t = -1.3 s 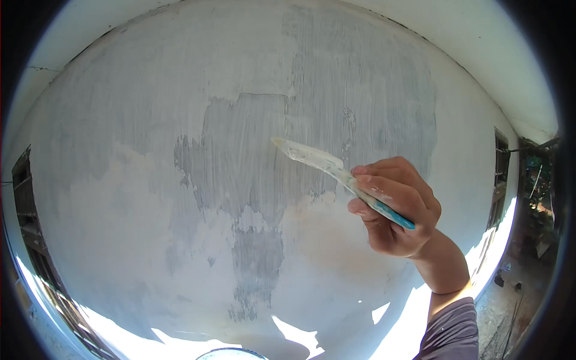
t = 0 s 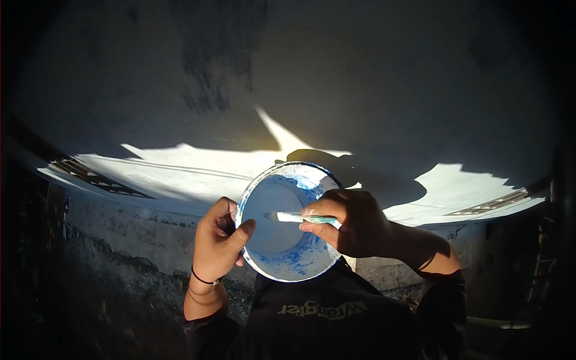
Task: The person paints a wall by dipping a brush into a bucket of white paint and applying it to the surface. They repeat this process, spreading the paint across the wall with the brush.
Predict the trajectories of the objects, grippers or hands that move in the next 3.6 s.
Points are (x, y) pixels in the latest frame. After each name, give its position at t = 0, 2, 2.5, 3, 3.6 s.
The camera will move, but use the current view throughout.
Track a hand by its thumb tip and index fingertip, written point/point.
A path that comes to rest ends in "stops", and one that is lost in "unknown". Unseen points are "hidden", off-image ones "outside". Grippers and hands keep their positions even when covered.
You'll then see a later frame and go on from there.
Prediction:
paintbrush with teal handle: (301, 217) hidden hidden hidden (268, 274)
white and blue paint bucket: (292, 221) hidden hidden (197, 166) (237, 226)

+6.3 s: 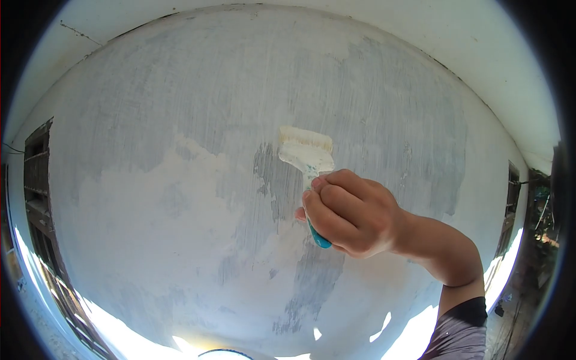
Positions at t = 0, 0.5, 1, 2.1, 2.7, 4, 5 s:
paintbrush with teal handle: hidden hidden (268, 270) outside outside (377, 17) (356, 48)
white and blue paint bucket: hidden hidden outside outside outside (269, 354) outside

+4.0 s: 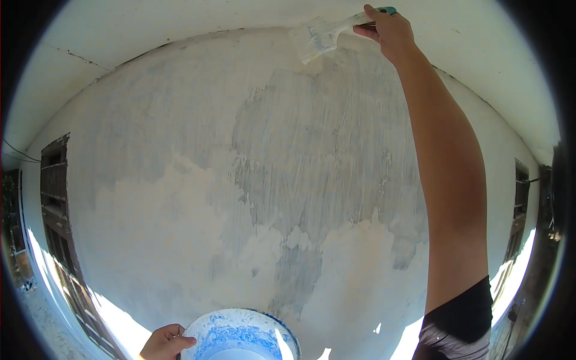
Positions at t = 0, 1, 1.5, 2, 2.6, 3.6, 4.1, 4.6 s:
paintbrush with teal handle: (340, 28) (300, 69) (338, 43) (221, 77) (257, 48) (321, 347) outside outside
white and blue paint bucket: (239, 340) (240, 351) (237, 347) (236, 345) (239, 348) outside outside outside
left hand: (192, 338)/(193, 339) (196, 356)/(192, 347) (192, 353)/(189, 345) (194, 353)/(189, 342) (200, 355)/(194, 347) outside outside outside
right hand: (368, 4)/(366, 12) (296, 55)/(307, 52) (349, 13)/(356, 21) (196, 41)/(206, 33) (247, 22)/(262, 21) (331, 350)/(328, 340) outside outside/(297, 358)

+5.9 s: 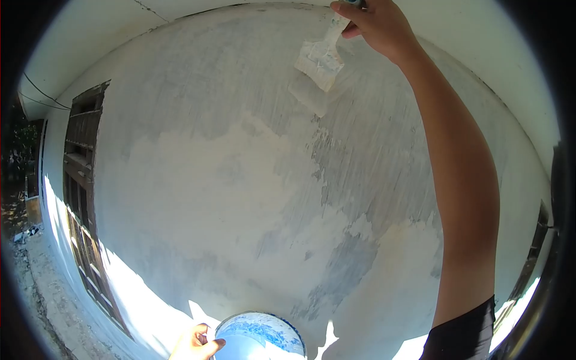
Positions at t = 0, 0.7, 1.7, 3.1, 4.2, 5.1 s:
paintbrush with teal handle: (331, 40) (300, 168) outside outside (256, 280) (320, 209)
white and blue paint bucket: (257, 340) (250, 356) outside outside outside outside
left hand: (219, 340)/(216, 332) (204, 355)/(201, 342) outside outside outside outside
right hand: (337, 7)/(347, 13) (298, 157)/(320, 159) outside outside (238, 314)/(240, 315) (334, 184)/(341, 179)

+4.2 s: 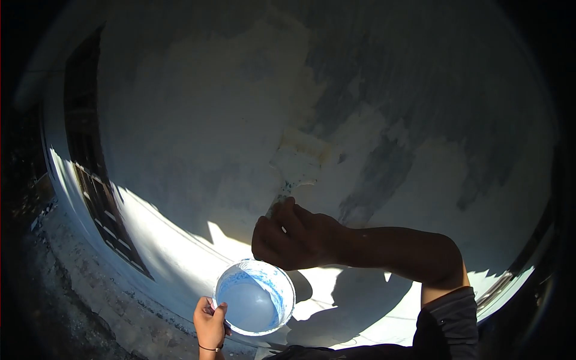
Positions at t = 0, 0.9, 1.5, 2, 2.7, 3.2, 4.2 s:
paintbrush with teal handle: (290, 183) (372, 94) (308, 224) (348, 295) (335, 307) (365, 286) (462, 176)
white and blue paint bucket: (254, 297) (262, 310) (283, 313) (303, 302) (332, 298) (348, 289) (372, 254)
left hand: (223, 303)/(216, 308) (230, 317)/(224, 322) (248, 314)/(244, 318) (268, 308)/(261, 314) (305, 302)/(294, 307) (324, 292)/(315, 298) (343, 231)/(339, 225)
right hand: (268, 227)/(271, 227) (389, 67)/(394, 65) (297, 265)/(303, 262) (359, 295)/(360, 283) (340, 313)/(338, 304) (368, 297)/(372, 287) (486, 153)/(475, 158)

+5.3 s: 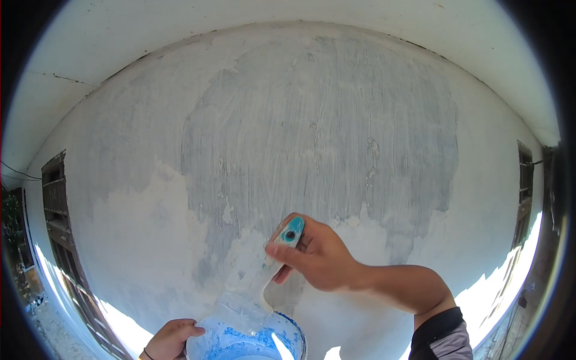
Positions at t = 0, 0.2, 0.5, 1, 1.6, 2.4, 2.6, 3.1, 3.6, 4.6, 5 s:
paintbrush with teal handle: (261, 274) (295, 84) outside (303, 46) (270, 62) (261, 10) (242, 18) (214, 27) (180, 41) outside outside
white and blue paint bucket: (247, 340) (226, 329) (219, 324) (216, 323) (212, 323) (195, 325) (192, 326) (187, 330) (199, 341) outside outside
left hand: (197, 327)/(205, 331) (174, 318)/(183, 321) (167, 321)/(175, 321) (169, 328)/(173, 320) (160, 325)/(165, 323) (146, 330)/(154, 329) (146, 334)/(157, 338) (147, 344)/(152, 341) (152, 353)/(155, 348) outside outside
right hand: (272, 246)/(274, 243) (322, 41)/(321, 46) outside (299, 38)/(309, 31) (272, 62)/(279, 53) outside outside (211, 2)/outside (191, 6)/(201, 7) outside (301, 356)/(301, 350)

